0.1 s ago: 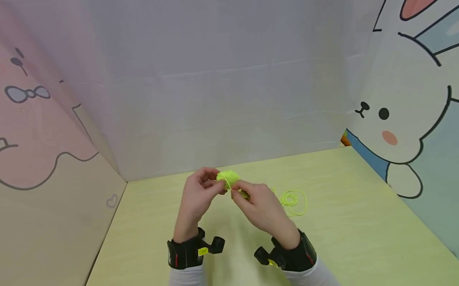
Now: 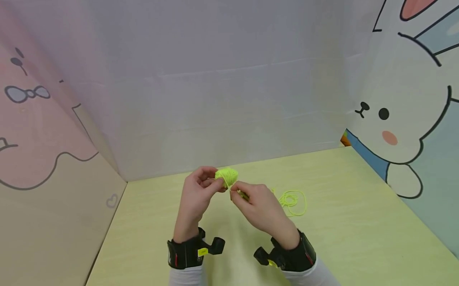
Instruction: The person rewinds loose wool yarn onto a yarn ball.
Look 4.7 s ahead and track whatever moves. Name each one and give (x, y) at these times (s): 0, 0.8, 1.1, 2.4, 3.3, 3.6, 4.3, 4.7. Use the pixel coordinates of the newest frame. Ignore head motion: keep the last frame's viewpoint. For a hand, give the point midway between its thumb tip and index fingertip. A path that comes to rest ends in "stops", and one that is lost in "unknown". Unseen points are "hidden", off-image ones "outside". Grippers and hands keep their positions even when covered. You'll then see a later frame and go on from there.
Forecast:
neon yellow yarn ball: (227, 177) (230, 195) (235, 200) (226, 173) (236, 196) (238, 196) (233, 177) (237, 173)
left hand: (221, 177) (225, 191) (230, 196) (220, 173) (231, 193) (234, 193) (228, 176) (230, 173)
right hand: (230, 195) (236, 193) (242, 189) (231, 199) (242, 188) (243, 186) (235, 195) (233, 197)

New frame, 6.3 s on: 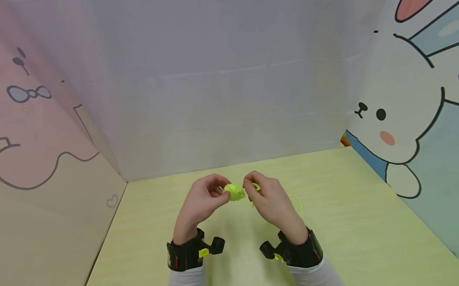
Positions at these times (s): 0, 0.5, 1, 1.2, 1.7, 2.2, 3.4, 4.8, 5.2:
neon yellow yarn ball: (235, 192) (229, 178) (231, 184) (234, 182) (234, 195) (231, 189) (226, 178) (229, 197) (227, 189)
left hand: (229, 190) (223, 178) (227, 175) (231, 176) (234, 191) (234, 188) (221, 176) (231, 195) (229, 189)
right hand: (242, 185) (227, 196) (232, 197) (235, 195) (239, 191) (239, 188) (228, 199) (235, 193) (231, 195)

